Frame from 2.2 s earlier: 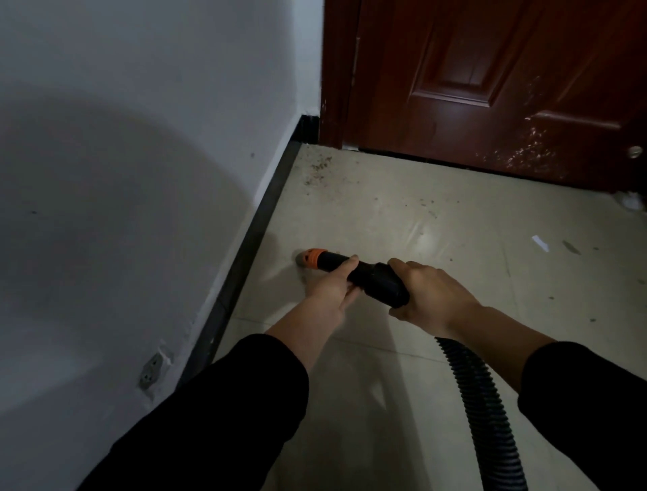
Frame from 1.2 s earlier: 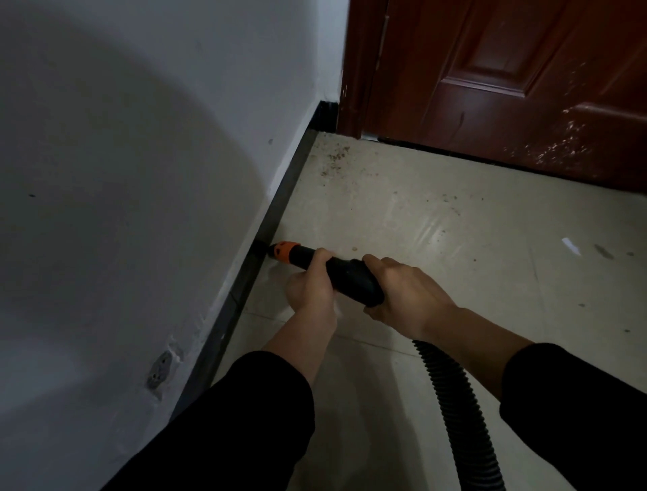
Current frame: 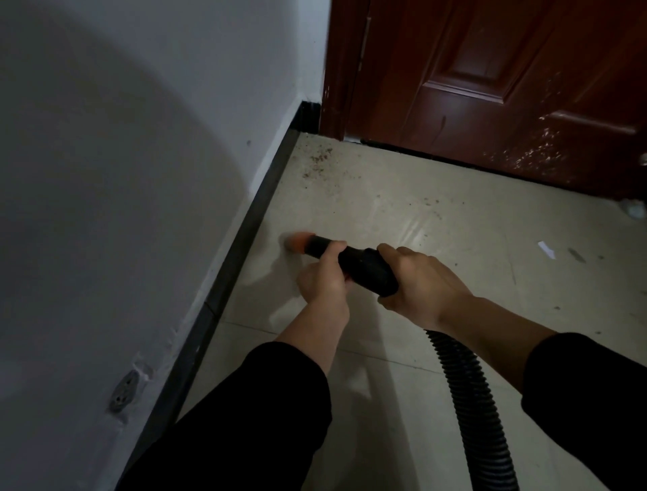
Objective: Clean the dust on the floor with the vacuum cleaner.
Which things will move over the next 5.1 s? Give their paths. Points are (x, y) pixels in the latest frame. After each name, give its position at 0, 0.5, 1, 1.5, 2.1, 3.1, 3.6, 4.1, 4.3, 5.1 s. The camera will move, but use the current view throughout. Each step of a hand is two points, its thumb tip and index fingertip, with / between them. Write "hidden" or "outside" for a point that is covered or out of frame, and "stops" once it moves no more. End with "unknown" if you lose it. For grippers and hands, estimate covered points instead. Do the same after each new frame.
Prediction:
black vacuum hose with orange-tipped nozzle: (369, 270) (357, 272) (374, 283) (389, 262) (421, 269) (437, 309) (381, 291) (367, 264) (367, 259) (407, 239)
left hand: (349, 245)/(343, 255) (333, 247)/(331, 258) (347, 256)/(344, 265) (368, 236)/(362, 248) (397, 240)/(389, 252) (401, 282)/(404, 295) (349, 262)/(353, 272) (346, 238)/(342, 250) (346, 231)/(341, 244) (390, 209)/(387, 225)
right hand: (382, 290)/(380, 266) (370, 291)/(365, 265) (385, 303)/(380, 276) (401, 280)/(397, 254) (429, 290)/(428, 263) (448, 337)/(441, 304) (390, 314)/(382, 283) (378, 280)/(374, 253) (376, 277)/(374, 249) (415, 255)/(416, 230)

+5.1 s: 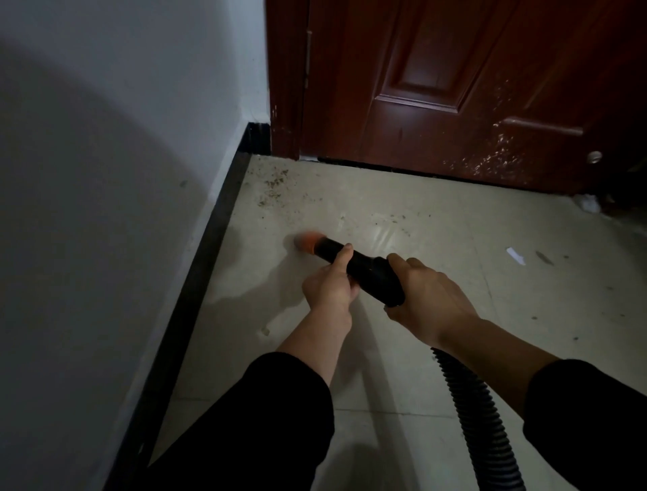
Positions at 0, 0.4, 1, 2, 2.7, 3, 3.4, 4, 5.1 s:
black vacuum hose with orange-tipped nozzle: (377, 279) (396, 260) (427, 248) (408, 223) (409, 224) (391, 233) (368, 238) (336, 239) (311, 239)
left hand: (355, 247)/(353, 263) (372, 231)/(372, 248) (402, 222)/(400, 235) (382, 202)/(382, 220) (380, 209)/(373, 223) (363, 215)/(359, 228) (336, 221)/(334, 234) (303, 219)/(300, 235) (285, 216)/(287, 231)
right hand: (388, 298)/(386, 269) (405, 277)/(402, 249) (431, 275)/(427, 247) (423, 246)/(419, 222) (423, 248)/(411, 223) (406, 257)/(401, 233) (381, 262)/(371, 235) (347, 263)/(339, 237) (319, 262)/(316, 237)

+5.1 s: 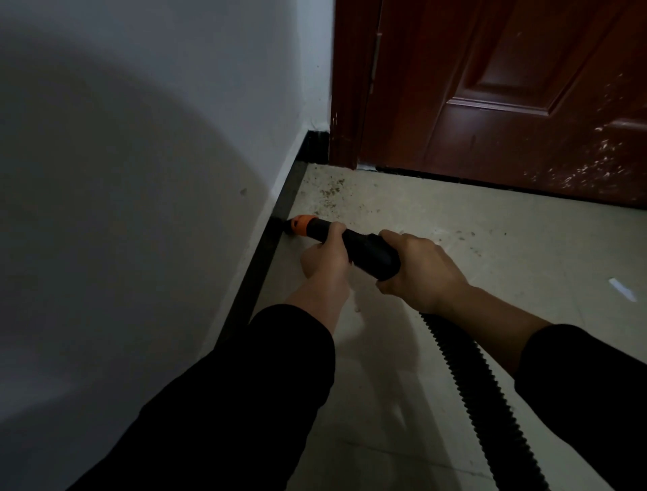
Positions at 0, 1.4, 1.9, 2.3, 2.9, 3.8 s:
black vacuum hose with orange-tipped nozzle: (372, 255) (449, 264) (420, 276) (439, 272) (480, 265) (477, 247)
left hand: (344, 228)/(346, 245) (410, 239)/(407, 251) (372, 250)/(376, 263) (397, 247)/(400, 258) (445, 237)/(442, 250) (457, 218)/(449, 230)
right hand: (380, 282)/(378, 253) (459, 294)/(451, 264) (434, 308)/(418, 275) (456, 305)/(442, 272) (494, 296)/(487, 264) (487, 273)/(487, 244)

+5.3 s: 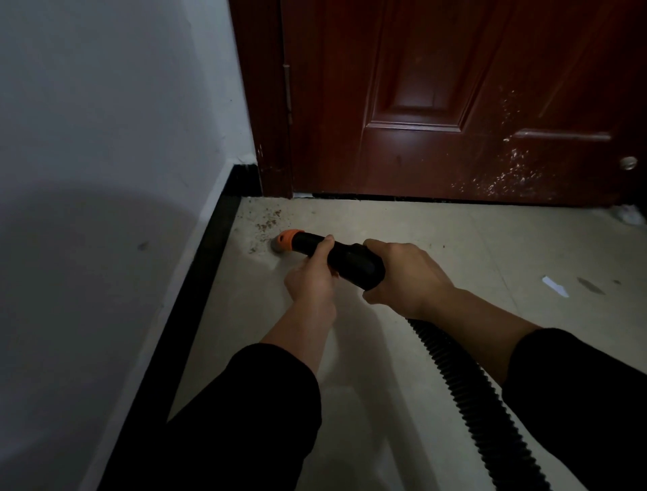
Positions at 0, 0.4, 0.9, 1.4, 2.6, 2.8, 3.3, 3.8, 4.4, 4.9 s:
black vacuum hose with orange-tipped nozzle: (358, 265) (335, 271) (311, 275) (305, 283) (317, 277) (325, 267) (347, 254) (360, 239) (349, 225) (342, 219)
left hand: (335, 240)/(334, 254) (313, 245)/(308, 255) (288, 249)/(286, 259) (279, 259)/(277, 270) (289, 253)/(286, 265) (300, 244)/(296, 257) (324, 230)/(322, 243) (339, 216)/(338, 227) (329, 201)/(327, 214) (320, 196)/(320, 209)
right hand: (366, 293)/(362, 264) (342, 299)/(339, 267) (318, 303)/(316, 270) (311, 314)/(307, 280) (323, 305)/(319, 272) (333, 294)/(329, 262) (355, 280)/(352, 248) (365, 264)/(365, 235) (353, 248)/(355, 222) (344, 242)/(345, 217)

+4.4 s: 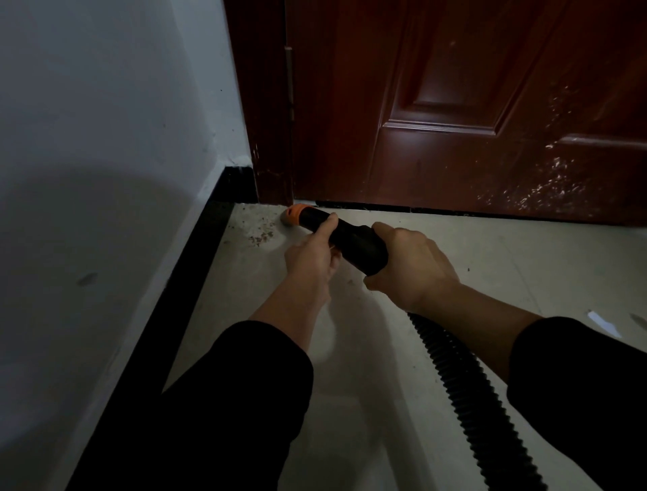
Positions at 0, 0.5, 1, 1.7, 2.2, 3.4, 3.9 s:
black vacuum hose with orange-tipped nozzle: (361, 248) (352, 240) (357, 249) (335, 265) (343, 274) (296, 281) (315, 267)
left hand: (336, 217)/(333, 231) (326, 210)/(325, 225) (327, 221)/(326, 237) (302, 236)/(301, 250) (307, 245)/(306, 263) (264, 249)/(268, 258) (286, 236)/(287, 244)
right hand: (366, 278)/(369, 246) (354, 270)/(356, 238) (361, 283)/(359, 246) (341, 299)/(336, 260) (350, 309)/(343, 266) (305, 304)/(299, 265) (323, 292)/(320, 257)

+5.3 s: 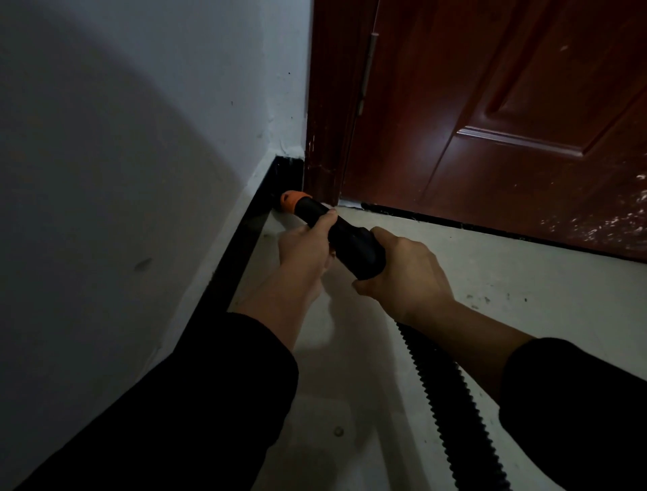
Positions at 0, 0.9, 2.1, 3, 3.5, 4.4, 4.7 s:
black vacuum hose with orange-tipped nozzle: (359, 251) (374, 292) (512, 325) (531, 392) (628, 439) outside outside
left hand: (335, 211)/(333, 222) (339, 249)/(339, 262) (469, 277)/(472, 290) (469, 338)/(478, 358) (547, 375)/(556, 404) (527, 469)/outside outside
right hand: (354, 281)/(363, 246) (375, 326)/(375, 283) (519, 355)/(519, 313) (546, 421)/(532, 364) (642, 472)/(623, 402) outside outside

